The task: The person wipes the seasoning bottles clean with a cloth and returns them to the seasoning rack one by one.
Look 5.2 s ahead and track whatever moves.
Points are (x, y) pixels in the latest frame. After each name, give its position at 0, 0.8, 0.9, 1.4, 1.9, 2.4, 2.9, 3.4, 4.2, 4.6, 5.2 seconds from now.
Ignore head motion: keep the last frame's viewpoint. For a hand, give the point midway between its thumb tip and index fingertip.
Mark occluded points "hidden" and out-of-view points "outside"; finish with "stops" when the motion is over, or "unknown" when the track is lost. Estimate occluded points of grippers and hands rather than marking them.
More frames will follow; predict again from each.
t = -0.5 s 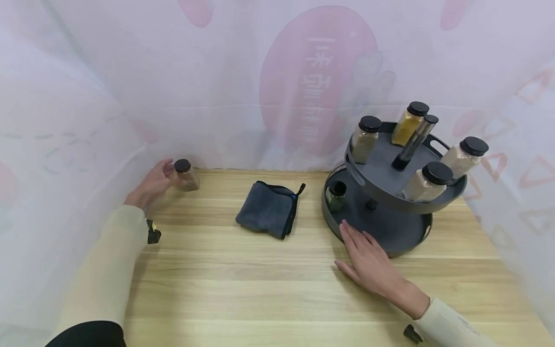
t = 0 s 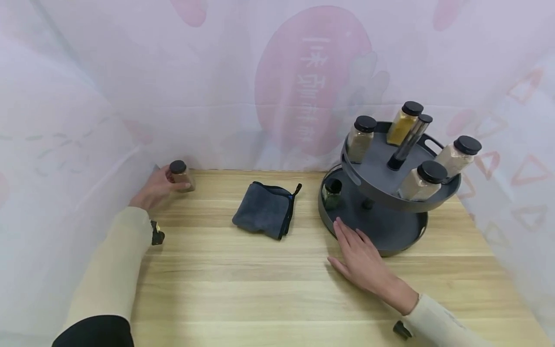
black-capped jar of brown seasoning: (182, 175) (184, 179) (185, 180) (200, 186) (227, 206) (243, 237) (247, 257) (251, 268) stops
left hand: (180, 176) (184, 180) (186, 182) (199, 191) (226, 213) (241, 245) (247, 264) (252, 274) stops
right hand: (324, 240) (318, 233) (317, 233) (315, 230) stops

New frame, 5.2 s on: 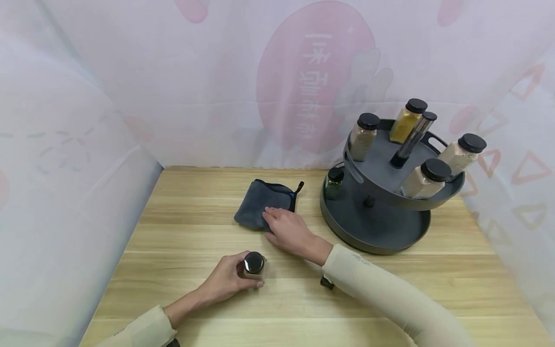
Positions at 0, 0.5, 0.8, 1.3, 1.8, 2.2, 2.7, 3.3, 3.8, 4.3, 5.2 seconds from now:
black-capped jar of brown seasoning: (254, 267) (256, 267) (254, 261) (249, 233) (264, 229) (269, 229) (274, 226) (279, 224) (279, 222) (279, 223) (283, 223)
dark gray cloth: (265, 203) (265, 203) (266, 201) (274, 203) (280, 210) (285, 209) (291, 207) (295, 208) stops
left hand: (256, 272) (257, 274) (254, 268) (240, 247) (248, 242) (253, 243) (257, 239) (260, 237) (259, 234) (261, 235) (264, 236)
right hand: (257, 223) (258, 219) (259, 213) (277, 200) (278, 211) (282, 216) (287, 215) (291, 213) (291, 212) (289, 209) (294, 209)

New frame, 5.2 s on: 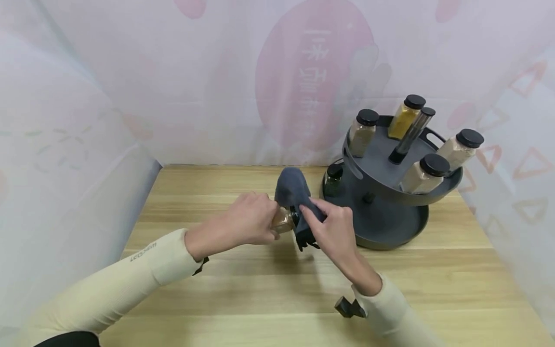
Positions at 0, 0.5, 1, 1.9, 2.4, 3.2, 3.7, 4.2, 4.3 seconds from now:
black-capped jar of brown seasoning: (284, 220) (280, 219) (285, 222) (278, 230) (275, 240) stops
dark gray cloth: (297, 201) (294, 204) (298, 205) (304, 207) (304, 211) (304, 214) (302, 215) stops
left hand: (265, 232) (263, 230) (269, 234) (273, 243) stops
right hand: (294, 205) (291, 208) (295, 203) (308, 200) (307, 203) (306, 206) (303, 208) stops

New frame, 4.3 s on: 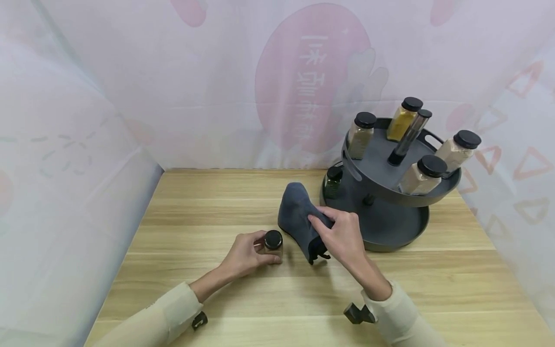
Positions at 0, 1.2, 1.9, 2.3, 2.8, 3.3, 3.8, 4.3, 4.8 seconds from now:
black-capped jar of brown seasoning: (273, 245) (279, 225) (278, 220) (278, 222) (279, 222) (277, 222) (276, 220) (269, 231) (266, 239)
dark gray cloth: (300, 220) (294, 209) (295, 219) (294, 211) (295, 213) (294, 211) (295, 236) (303, 229) (305, 229)
left hand: (272, 250) (277, 230) (276, 227) (276, 228) (277, 229) (277, 228) (276, 227) (266, 236) (264, 242)
right hand: (302, 213) (290, 215) (286, 220) (290, 218) (290, 219) (290, 218) (290, 227) (305, 221) (307, 222)

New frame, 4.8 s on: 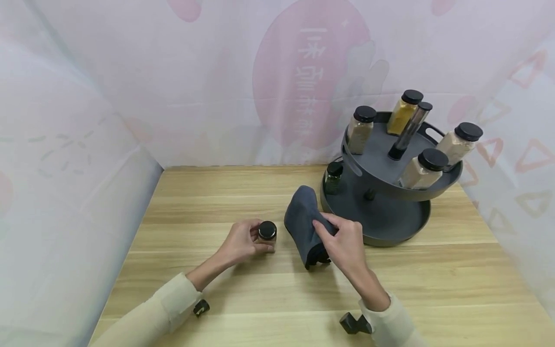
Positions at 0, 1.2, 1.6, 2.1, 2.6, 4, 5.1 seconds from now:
black-capped jar of brown seasoning: (267, 236) (271, 236) (276, 237) (276, 238) (277, 231) (280, 225) (279, 223)
dark gray cloth: (305, 226) (303, 230) (301, 232) (298, 231) (293, 233) (298, 235) (297, 236)
left hand: (265, 239) (267, 237) (276, 240) (275, 242) (274, 236) (278, 230) (279, 227)
right hand: (307, 218) (304, 223) (302, 226) (296, 227) (286, 230) stops

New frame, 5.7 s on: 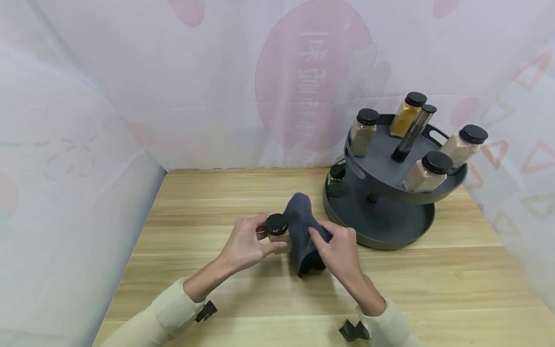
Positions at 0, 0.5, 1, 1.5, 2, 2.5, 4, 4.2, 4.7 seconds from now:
black-capped jar of brown seasoning: (277, 231) (275, 240) (273, 245) (271, 244) (271, 246) (276, 243) (286, 236) stops
left hand: (276, 237) (273, 242) (271, 247) (270, 245) (268, 247) (276, 245) (284, 239) stops

